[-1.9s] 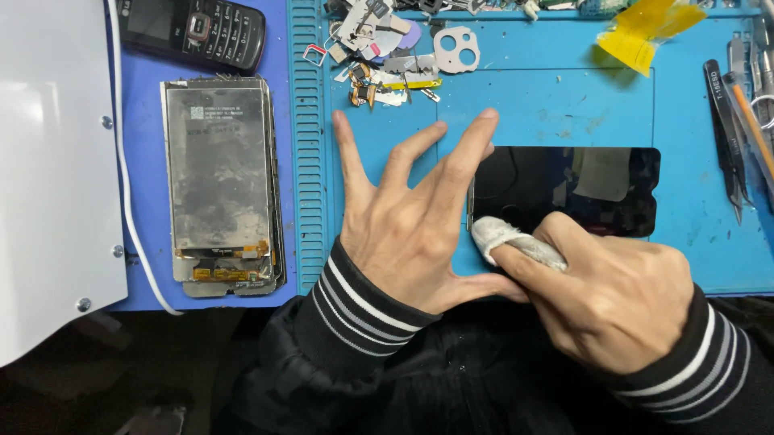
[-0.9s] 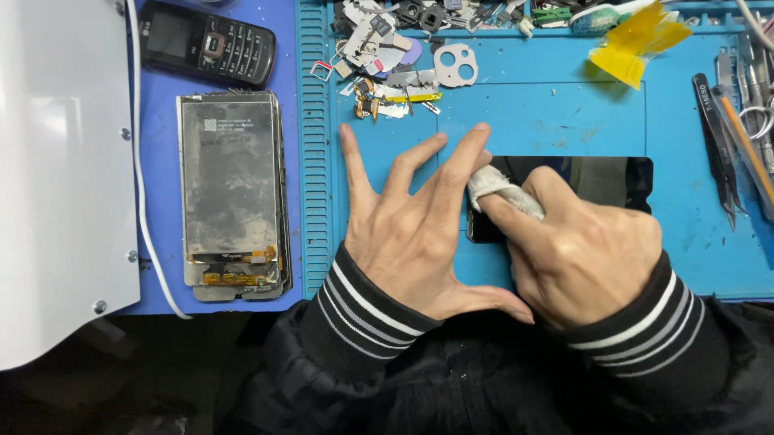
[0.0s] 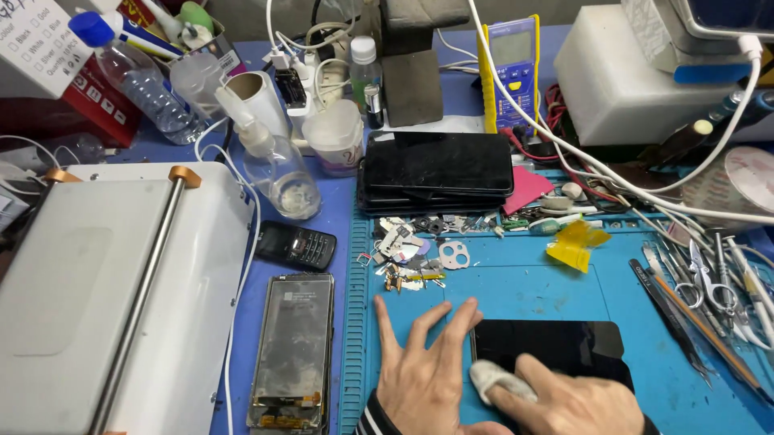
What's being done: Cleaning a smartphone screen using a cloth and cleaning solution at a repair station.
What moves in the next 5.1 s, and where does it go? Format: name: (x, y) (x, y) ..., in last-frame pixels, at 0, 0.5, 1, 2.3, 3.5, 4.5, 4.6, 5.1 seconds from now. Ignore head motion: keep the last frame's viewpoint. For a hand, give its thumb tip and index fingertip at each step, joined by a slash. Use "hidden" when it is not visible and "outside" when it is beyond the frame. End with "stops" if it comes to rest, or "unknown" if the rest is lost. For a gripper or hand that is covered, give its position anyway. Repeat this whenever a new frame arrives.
black smartphone screen: (550, 354) (550, 354) (555, 354) (501, 322) (523, 353) (529, 357) stops
fluffy off-white rag: (502, 383) (532, 414) (639, 349) (577, 380) (641, 379) (607, 389) (611, 392) (604, 406)
left hand: (514, 434)/(468, 301) (531, 422)/(473, 302) (516, 392)/(510, 328) (487, 371)/(449, 286) (480, 361)/(468, 320) (512, 391)/(481, 309) stops
right hand: (520, 403)/(495, 388) (517, 425)/(551, 412) (627, 381)/(623, 343) (550, 350)/(529, 313) (610, 363)/(635, 328) (619, 413)/(593, 364) (624, 407)/(598, 368) (625, 434)/(579, 377)

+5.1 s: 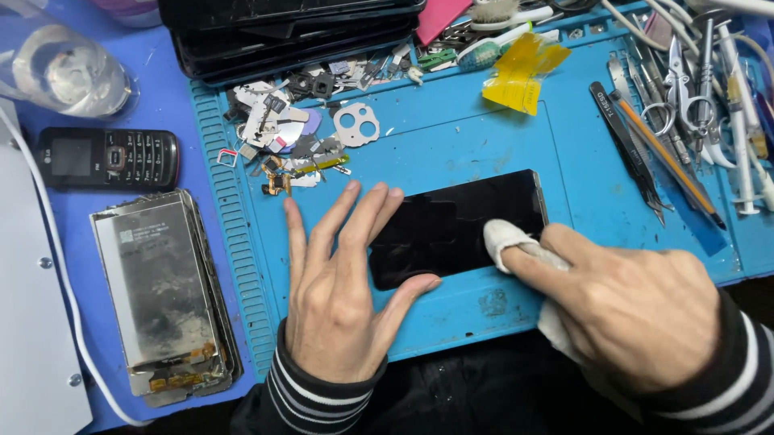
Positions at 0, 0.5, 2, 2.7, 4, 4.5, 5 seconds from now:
fluffy off-white rag: (538, 266) (505, 245) (466, 224) (443, 234) (417, 251) (422, 269) (408, 260)
left hand: (437, 284)/(381, 192) (434, 280)/(372, 189) (427, 288)/(363, 190) (422, 292)/(339, 195) (415, 293)/(301, 193) (414, 303)/(305, 192) (414, 303)/(307, 193)
right hand: (557, 289)/(511, 240) (525, 281)/(490, 226) (481, 242)/(451, 195) (460, 249)/(423, 208) (448, 282)/(393, 252) (453, 304)/(398, 264) (433, 293)/(385, 256)

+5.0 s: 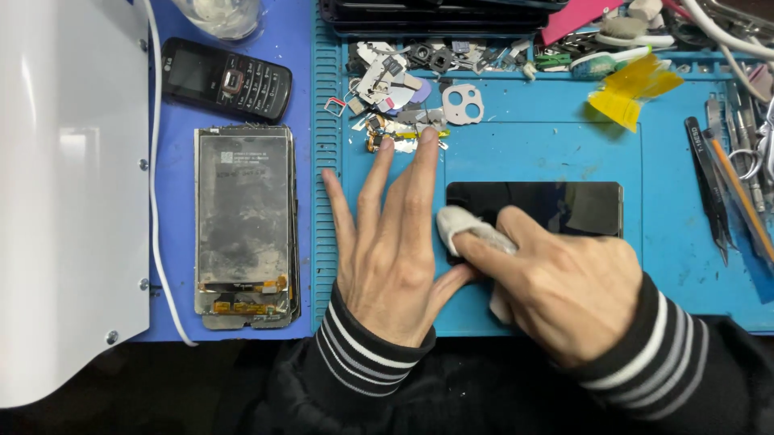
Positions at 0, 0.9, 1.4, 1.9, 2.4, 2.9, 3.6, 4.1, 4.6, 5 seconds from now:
fluffy off-white rag: (484, 239) (504, 239) (527, 208) (552, 201) (609, 215) (558, 217) (596, 214) (541, 202) (520, 202) (677, 249)
left hand: (476, 282)/(426, 147) (484, 272)/(428, 139) (486, 265)/(435, 139) (487, 260)/(462, 166) (500, 270)/(467, 188) (493, 277)/(466, 192) (487, 264)/(459, 177) (485, 257)/(465, 170) (487, 254)/(476, 165) (499, 252)/(474, 165)
right hand: (501, 277)/(463, 230) (514, 287)/(483, 228) (531, 236)/(522, 183) (561, 218)/(547, 180) (621, 236)/(619, 188) (570, 240)/(555, 193) (614, 225)/(605, 185) (557, 226)/(534, 162) (532, 215)/(514, 175) (687, 235)/(692, 204)

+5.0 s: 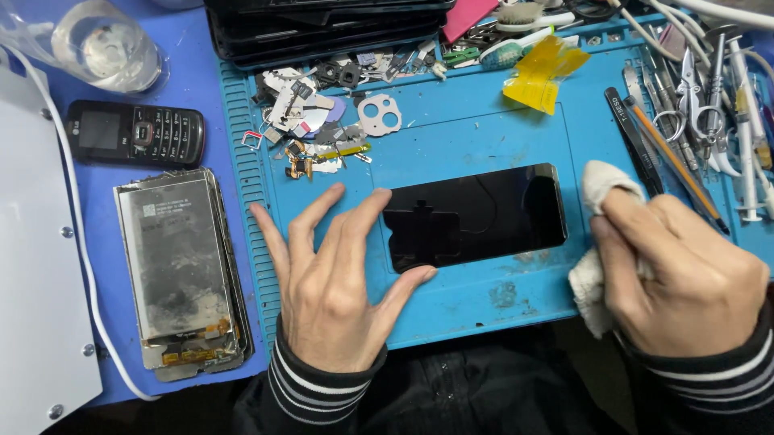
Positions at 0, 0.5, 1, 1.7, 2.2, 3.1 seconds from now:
fluffy off-white rag: (605, 236) (676, 268) (502, 382) (494, 373) (521, 384) outside
left hand: (433, 271)/(382, 195) (440, 281)/(411, 235) (486, 398)/(494, 378) (442, 384)/(433, 381) (462, 431)/(446, 425) (514, 356)/(533, 352)
right hand: (611, 220)/(604, 189) (629, 263)/(685, 254) outside (498, 359)/(494, 330) (477, 344)/(451, 238) outside

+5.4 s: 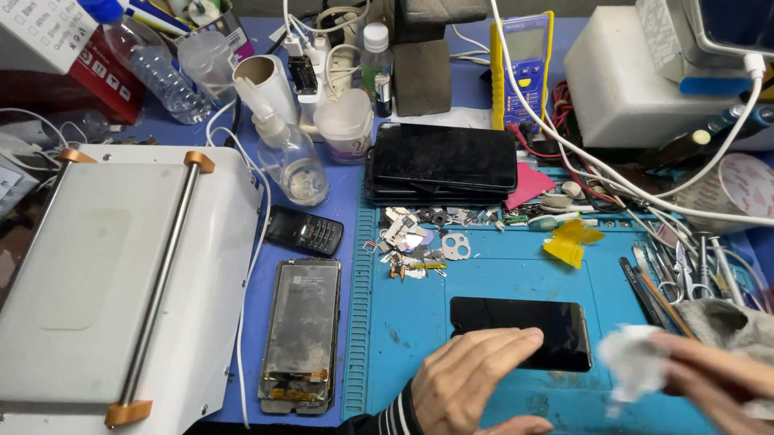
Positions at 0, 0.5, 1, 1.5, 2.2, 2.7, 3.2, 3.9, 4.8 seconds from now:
small white wipe with zigzag edges: (633, 360) (467, 344) (417, 353) outside (407, 339) (422, 346) (413, 332) (373, 299) (384, 319)
clear spray bottle: (290, 161) (290, 161) (290, 161) (290, 161) (290, 161) (290, 161) (249, 122) (460, 410) (484, 342)
left hand: (552, 423)/(536, 339) (453, 369)/(469, 343) (418, 378)/(409, 376) outside/(462, 433) (394, 341)/(412, 339) (413, 342)/(415, 335) (398, 332)/(409, 320) (347, 317)/(367, 300) (363, 333)/(383, 306)
right hand: (634, 390)/(618, 344) (506, 364)/(508, 347) (427, 398)/(414, 346) outside (520, 357)/(505, 323) (276, 164)/(282, 75) (197, 117)/(196, 22) (436, 424)/(408, 361) (439, 355)/(416, 276)

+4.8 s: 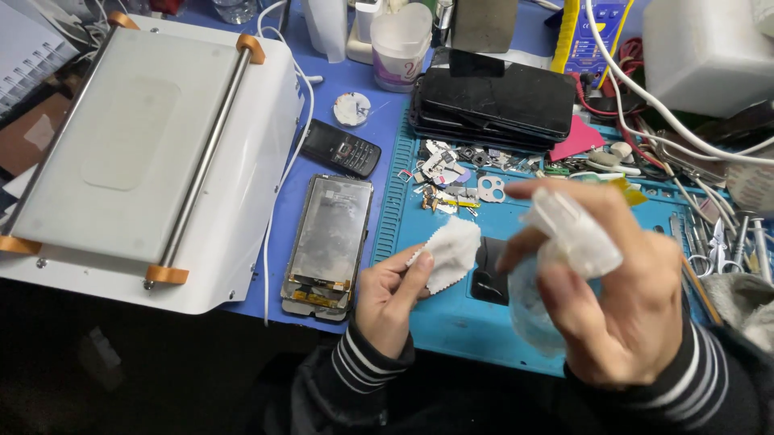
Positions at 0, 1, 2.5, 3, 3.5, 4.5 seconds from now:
small white wipe with zigzag edges: (447, 254) (461, 265) (564, 291) (535, 287) (574, 270) (532, 284)
clear spray bottle: (554, 284) (393, 127) stops
left hand: (428, 260)/(445, 244) (440, 276)/(455, 259) (508, 311)/(504, 220) (509, 310)/(502, 223) (509, 315)/(502, 224) (510, 317)/(503, 226)
right hand: (544, 262)/(526, 189) (360, 128)/(389, 13) (567, 338)/(551, 291) (530, 355)/(532, 288) (546, 326)/(555, 270) (529, 341)/(530, 279)

